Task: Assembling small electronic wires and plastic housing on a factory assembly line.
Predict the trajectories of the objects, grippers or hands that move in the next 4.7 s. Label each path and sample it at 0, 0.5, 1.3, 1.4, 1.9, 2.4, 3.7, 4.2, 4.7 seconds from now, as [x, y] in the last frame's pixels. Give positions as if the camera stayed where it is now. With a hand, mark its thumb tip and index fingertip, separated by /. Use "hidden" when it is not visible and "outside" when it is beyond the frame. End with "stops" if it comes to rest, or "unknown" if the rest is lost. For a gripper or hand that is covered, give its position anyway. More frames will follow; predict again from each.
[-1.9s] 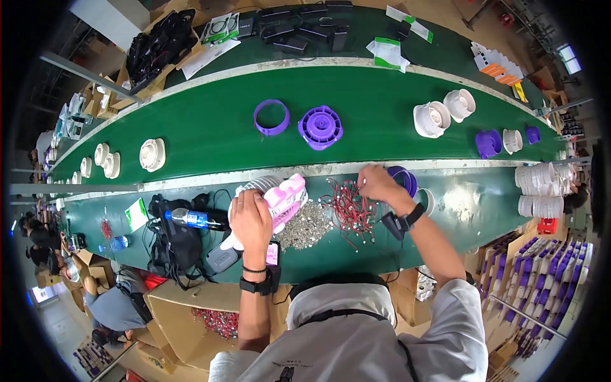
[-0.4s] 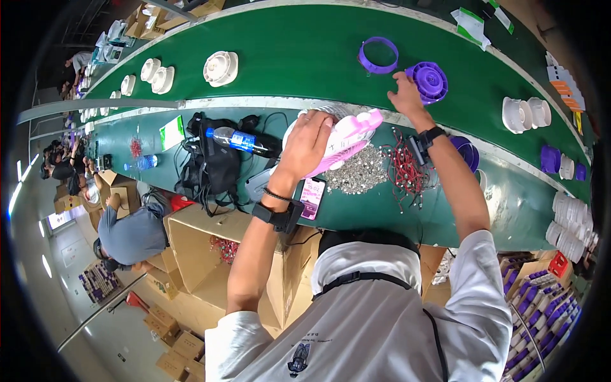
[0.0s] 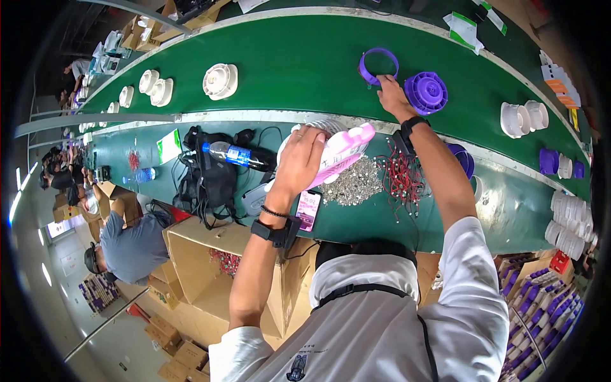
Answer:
purple plastic ring: [379, 66] [445, 77] [455, 96] [457, 97] [460, 99] [466, 101] [509, 138] stops
bunch of red wires: [404, 176] [404, 176] [404, 176] [404, 176] [404, 176] [404, 176] [400, 171] [402, 166] [399, 157]
left hand: [319, 140]/[321, 139] [316, 138]/[317, 136] [315, 136]/[316, 137] [316, 136]/[317, 138] [314, 137]/[315, 138] [313, 138]/[314, 139] [315, 131]/[315, 132] [318, 127]/[316, 125] [314, 127]/[312, 126]
right hand: [377, 87]/[376, 72] [440, 96]/[441, 92] [447, 109]/[447, 105] [449, 109]/[449, 105] [449, 107]/[452, 103] [452, 97]/[458, 95] [396, 198]/[406, 185] [383, 186]/[406, 154] [394, 179]/[427, 155]

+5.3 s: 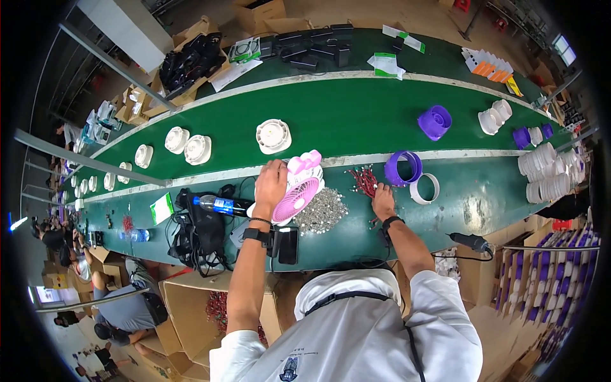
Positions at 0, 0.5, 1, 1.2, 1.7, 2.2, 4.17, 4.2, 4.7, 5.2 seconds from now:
bunch of red wires: [366, 181] [395, 172] [205, 236] [183, 306] [201, 308] hidden hidden hidden hidden hidden
white plastic ring: [425, 188] [425, 188] [425, 188] [425, 188] hidden hidden [347, 118] [347, 120] [357, 129] [357, 118]
left hand: [283, 165]/[282, 168] [290, 161]/[291, 162] [284, 158]/[279, 154] [322, 130]/[321, 131] [321, 133]/[319, 135] [317, 147]/[317, 147] [287, 174]/[287, 175] [287, 175]/[287, 175] [287, 176]/[288, 175] [277, 170]/[275, 166]
right hand: [374, 198]/[379, 187] [396, 191]/[399, 179] [259, 261]/[238, 243] [204, 314]/[194, 310] [204, 299]/[192, 274] [256, 256]/[248, 246] [346, 135]/[348, 131] [344, 136]/[347, 131] [352, 145]/[356, 139] [375, 236]/[375, 226]

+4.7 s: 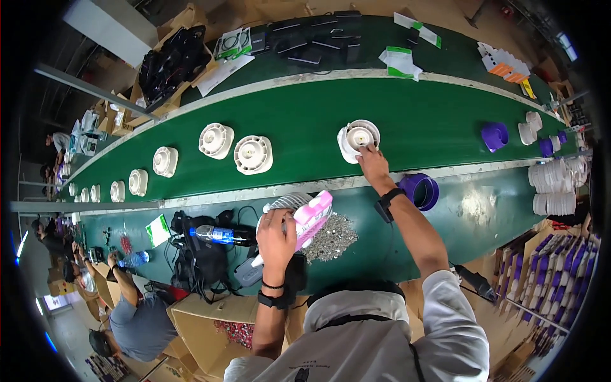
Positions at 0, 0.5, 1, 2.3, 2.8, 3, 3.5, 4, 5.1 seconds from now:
white plastic ring: [362, 137] [362, 124] stops
stack of white rings: hidden hidden hidden [562, 202] [559, 206] [558, 207] [554, 206] [556, 209] [484, 207]
left hand: [288, 217]/[289, 215] [276, 207]/[274, 200] [267, 191]/[264, 186] [333, 242]/[323, 237] [337, 250]/[326, 244] [334, 257]/[323, 251] [342, 263]/[332, 257] [363, 269]/[355, 263] [348, 292]/[344, 291]
right hand: [358, 159]/[362, 152] [381, 282]/[382, 270] [457, 331]/[457, 328] [556, 198]/[561, 198] [549, 205]/[553, 203] [548, 207]/[552, 204] [542, 209]/[546, 205] [546, 214]/[546, 208] [468, 221]/[465, 215]

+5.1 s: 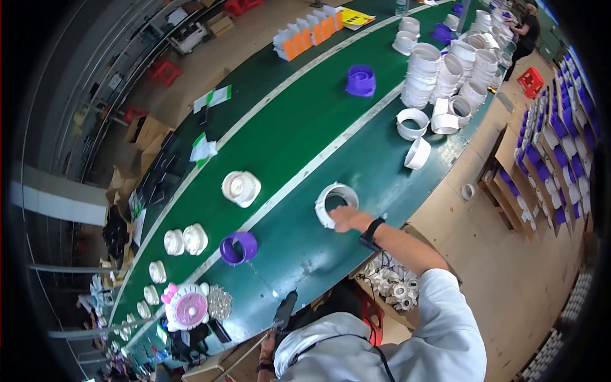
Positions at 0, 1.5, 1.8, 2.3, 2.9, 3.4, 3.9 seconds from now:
stack of white rings: [336, 205] [289, 249] stops
short stack of white rings: [412, 123] [406, 130] [351, 190] [311, 217] stops
white plastic ring: [417, 154] [417, 154] [417, 154] [434, 145] [379, 293] [248, 360] [257, 284]
left hand: [274, 332]/[276, 332] [273, 336]/[270, 333] [277, 344]/[276, 340] [272, 343]/[271, 343] [252, 301]/[254, 298] [221, 310]/[223, 306] [135, 350]/[136, 345]
right hand: [337, 227]/[334, 222] [413, 138]/[416, 133] [356, 194]/[370, 186] [422, 163]/[426, 160] [389, 255]/[403, 246] [290, 319]/[289, 308] [291, 265]/[290, 253]

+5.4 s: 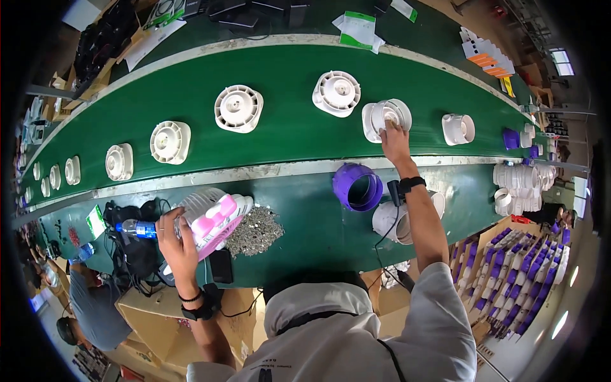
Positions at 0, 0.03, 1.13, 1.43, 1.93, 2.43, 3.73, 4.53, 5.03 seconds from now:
white plastic ring: [391, 117] [393, 118] [407, 123] [411, 123] [417, 123] [440, 126] stops
white plastic ring: hidden hidden hidden hidden hidden hidden [401, 100] [413, 102] [423, 104]
left hand: [182, 221]/[182, 213] [182, 221]/[181, 213] [179, 222]/[180, 214] [179, 221]/[180, 214] [175, 222]/[177, 214] [175, 216]/[176, 208] [167, 229]/[169, 220] [165, 230]/[167, 221] [163, 225]/[163, 216]
right hand: [382, 131]/[385, 123] [383, 131]/[386, 123] [396, 132]/[400, 126] [399, 129]/[404, 125] [404, 131]/[411, 123] [397, 210]/[407, 209] [392, 109]/[395, 103] [402, 109]/[406, 102] [421, 167]/[424, 169]

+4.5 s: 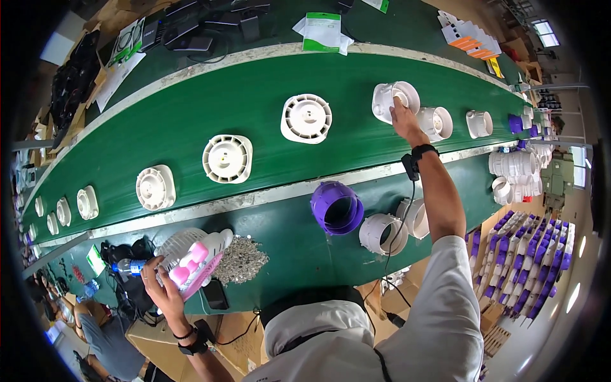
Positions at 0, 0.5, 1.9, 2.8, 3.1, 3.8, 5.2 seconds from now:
white plastic ring: hidden hidden [414, 159] [415, 163] [418, 145] [381, 106] [401, 107]
white plastic ring: hidden hidden [374, 189] [379, 168] [378, 162] [304, 139] [337, 137]
left hand: [160, 270]/[160, 260] [157, 266]/[156, 256] [360, 175]/[361, 163] [373, 191]/[378, 178] [377, 187]/[379, 183] [301, 166]/[311, 155] [338, 160]/[344, 152]
right hand: [390, 109]/[393, 101] [415, 170]/[418, 172] [412, 170]/[421, 157] [410, 180]/[408, 173] [412, 164]/[411, 158] [379, 127]/[374, 115] [396, 123]/[394, 113]

